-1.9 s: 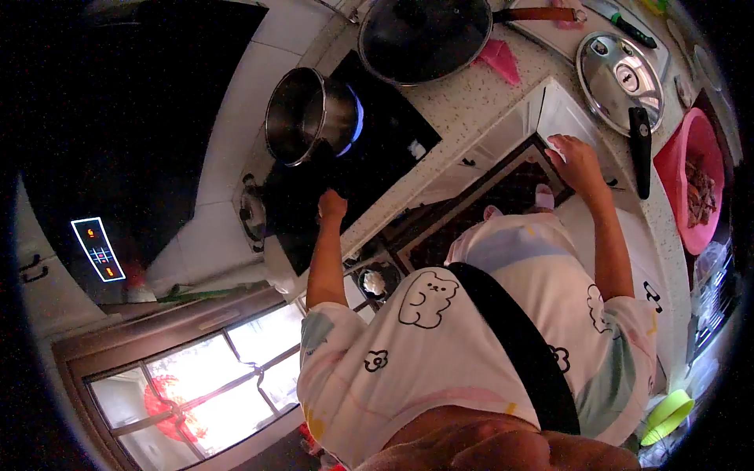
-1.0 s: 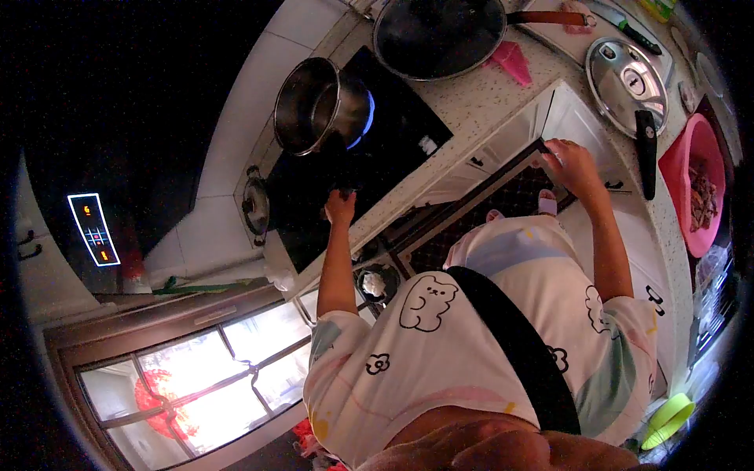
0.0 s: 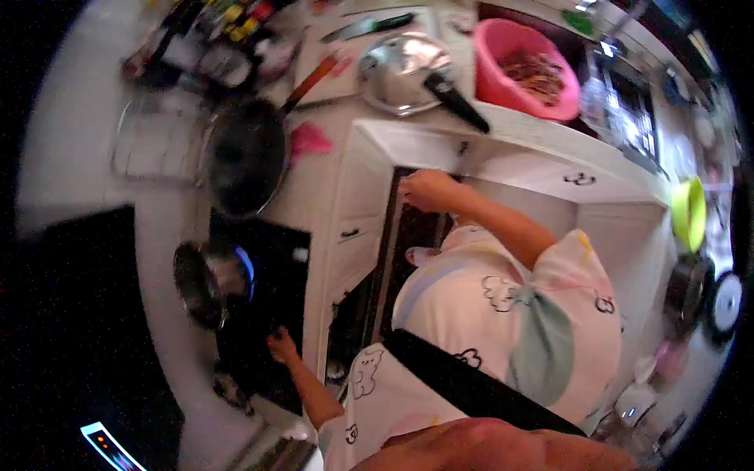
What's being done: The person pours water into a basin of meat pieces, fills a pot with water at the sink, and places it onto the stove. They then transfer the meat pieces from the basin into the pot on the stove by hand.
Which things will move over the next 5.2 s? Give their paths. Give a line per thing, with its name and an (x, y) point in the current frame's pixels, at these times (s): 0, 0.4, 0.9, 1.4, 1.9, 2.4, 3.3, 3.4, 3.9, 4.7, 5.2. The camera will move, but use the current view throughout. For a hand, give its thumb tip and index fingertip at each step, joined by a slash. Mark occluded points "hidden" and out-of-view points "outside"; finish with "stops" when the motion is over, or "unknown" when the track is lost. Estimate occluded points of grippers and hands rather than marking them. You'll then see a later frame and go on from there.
pink plastic basin: (525, 71) (525, 71) (525, 71) (525, 70) (536, 62) (402, 320) (296, 410) (291, 413) stops
left hand: (281, 327)/(270, 330) (294, 304)/(287, 317) (523, 78)/(507, 71) (514, 74)/(507, 77) (535, 73)/(523, 74) (396, 415)/(384, 408) (321, 462)/(313, 455) (320, 460)/(314, 454) (321, 456)/(315, 453) (311, 458)/(305, 453) (314, 459)/(308, 453)
right hand: (408, 200)/(409, 192) (514, 110)/(514, 106) (600, 40)/(602, 34) (555, 57)/(560, 64) (585, 47)/(579, 49) (414, 214)/(409, 210) (281, 346)/(269, 342) (272, 348)/(263, 345) (266, 358)/(254, 353) (240, 364)/(238, 360) (251, 352)/(246, 344)

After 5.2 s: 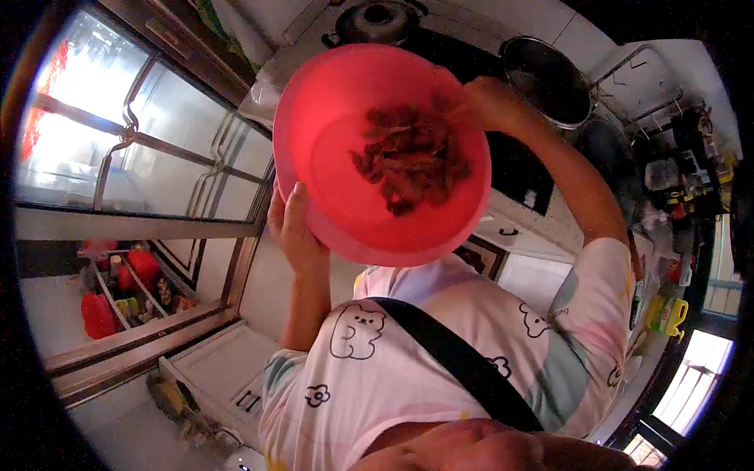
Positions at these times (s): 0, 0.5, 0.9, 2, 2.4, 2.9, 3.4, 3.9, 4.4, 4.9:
long meat piece: hidden hidden hidden hidden hidden hidden hidden (398, 144) (499, 77) hidden
meat chunk: hidden hidden hidden (453, 147) (543, 83) hidden hidden hidden hidden hidden
meat chunk: hidden hidden hidden hidden hidden (436, 141) (548, 71) hidden hidden hidden
right hand: (459, 113)/(466, 108) (533, 78)/(537, 72) (420, 131)/(414, 117) (453, 162)/(457, 156) (547, 84)/(543, 73) (438, 152)/(435, 144) (565, 72)/(569, 67) (384, 171)/(376, 164) (534, 82)/(541, 77) (496, 60)/(497, 52)

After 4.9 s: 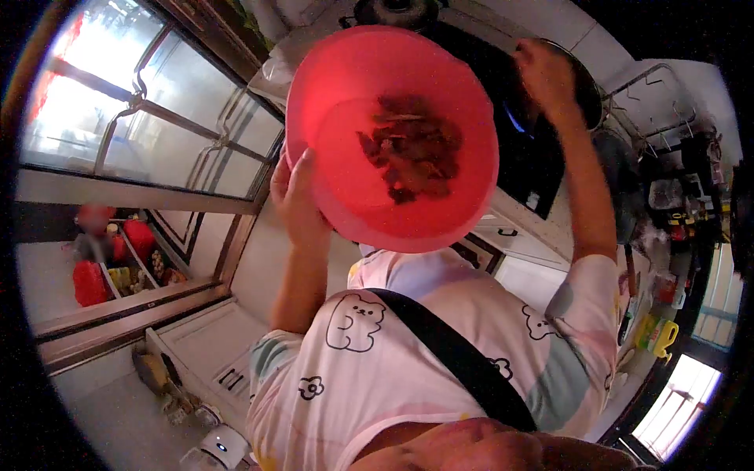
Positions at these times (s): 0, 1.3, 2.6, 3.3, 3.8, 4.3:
pink plastic basin: (391, 139) (393, 141) (392, 142) (388, 137) (397, 134) (410, 133)
meat chunk: hidden hidden hidden hidden (421, 124) (497, 119)
left hand: (306, 154)/(309, 138) (309, 150)/(314, 134) (309, 148)/(316, 131) (310, 142)/(315, 127) (315, 139)/(319, 122) (310, 145)/(312, 127)
right hand: (514, 57)/(516, 50) (402, 160)/(406, 154) (445, 120)/(442, 109) (404, 144)/(403, 129) (411, 124)/(417, 111) (506, 112)/(510, 106)

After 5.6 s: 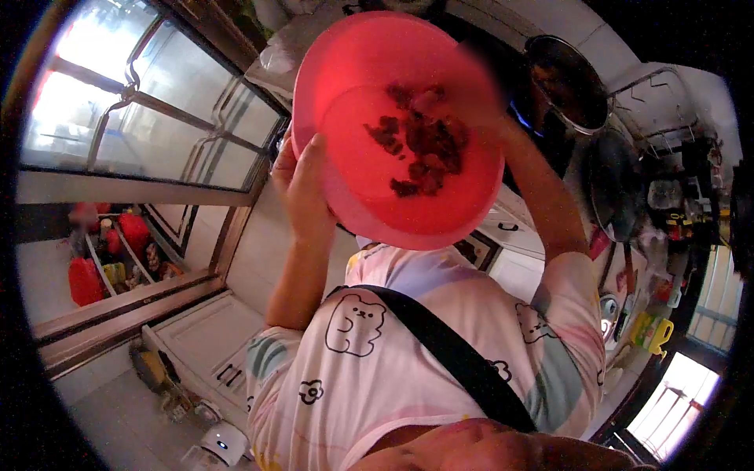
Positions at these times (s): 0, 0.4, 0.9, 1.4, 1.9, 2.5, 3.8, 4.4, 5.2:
pink plastic basin: (398, 130) (411, 129) (406, 137) (399, 145) (396, 135) (414, 132) (407, 126) (404, 137) (406, 133)
meat chunk: hidden hidden hidden (432, 166) (461, 139) (571, 83) hidden hidden hidden
left hand: (311, 138)/(317, 122) (317, 139)/(319, 123) (317, 142)/(323, 125) (324, 139)/(326, 122) (320, 138)/(321, 120) (323, 138)/(327, 120) (290, 136)/(302, 118) (319, 130)/(321, 113) (328, 128)/(329, 111)
right hand: (430, 114)/(420, 102) (583, 79)/(570, 68) (496, 140)/(489, 139) (431, 159)/(422, 147) (487, 144)/(475, 137) (575, 81)/(579, 76) (529, 176)/(537, 169) (457, 160)/(448, 148) (577, 81)/(584, 77)

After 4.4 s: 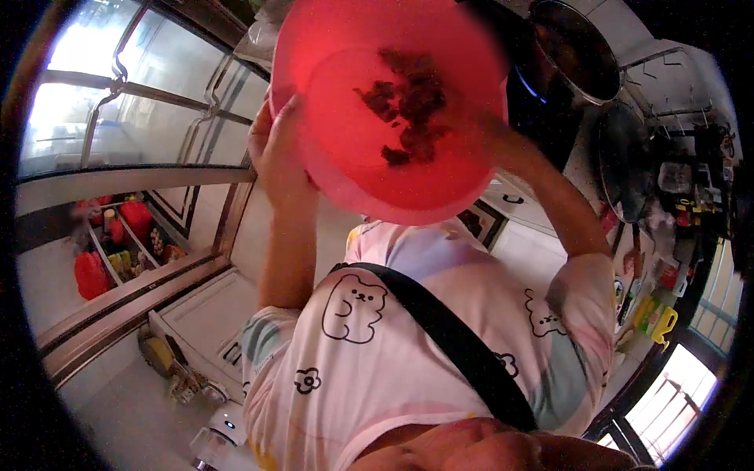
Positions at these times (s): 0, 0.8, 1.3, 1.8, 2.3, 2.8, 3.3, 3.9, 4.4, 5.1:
pink plastic basin: (389, 104) (389, 99) (388, 99) (374, 105) (365, 107) (390, 98) (412, 96) (388, 104) (386, 114) (392, 118)
handful of meat pieces: hidden hidden hidden (428, 84) (460, 68) (484, 63) (576, 44) (589, 28) hidden hidden
left hand: (293, 102)/(296, 84) (300, 99)/(303, 80) (303, 104)/(308, 84) (290, 110)/(295, 86) (281, 116)/(286, 96) (279, 120)/(282, 105) (291, 120)/(296, 99) (285, 122)/(293, 106) (293, 122)/(300, 107) (289, 129)/(297, 111)
right hand: (455, 128)/(445, 115) (587, 50)/(594, 46) (417, 99)/(411, 50) (428, 103)/(415, 77) (466, 73)/(459, 45) (496, 59)/(489, 30) (577, 39)/(577, 25) (613, 59)/(601, 20) (437, 143)/(440, 130) (411, 99)/(404, 81)

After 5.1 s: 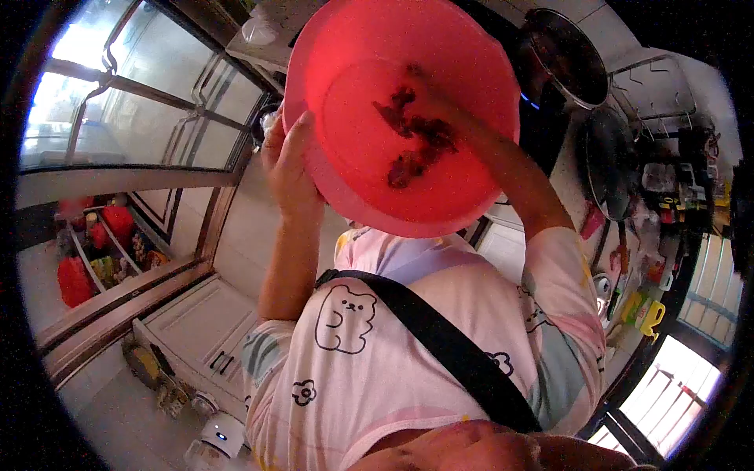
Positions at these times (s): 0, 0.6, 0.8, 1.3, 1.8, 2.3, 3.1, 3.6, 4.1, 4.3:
left hand: (296, 122)/(303, 104) (303, 114)/(309, 99) (302, 116)/(307, 99) (304, 112)/(312, 92) (304, 113)/(311, 93) (303, 111)/(310, 92) (304, 107)/(312, 88) (300, 111)/(311, 92) (310, 111)/(312, 87) (308, 115)/(312, 90)
right hand: (405, 101)/(399, 83) (417, 89)/(410, 82) (425, 90)/(424, 83) (424, 95)/(423, 97) (397, 103)/(400, 99) (413, 77)/(411, 69) (419, 64)/(414, 58) (431, 91)/(430, 82) (438, 94)/(433, 84) (434, 95)/(433, 89)

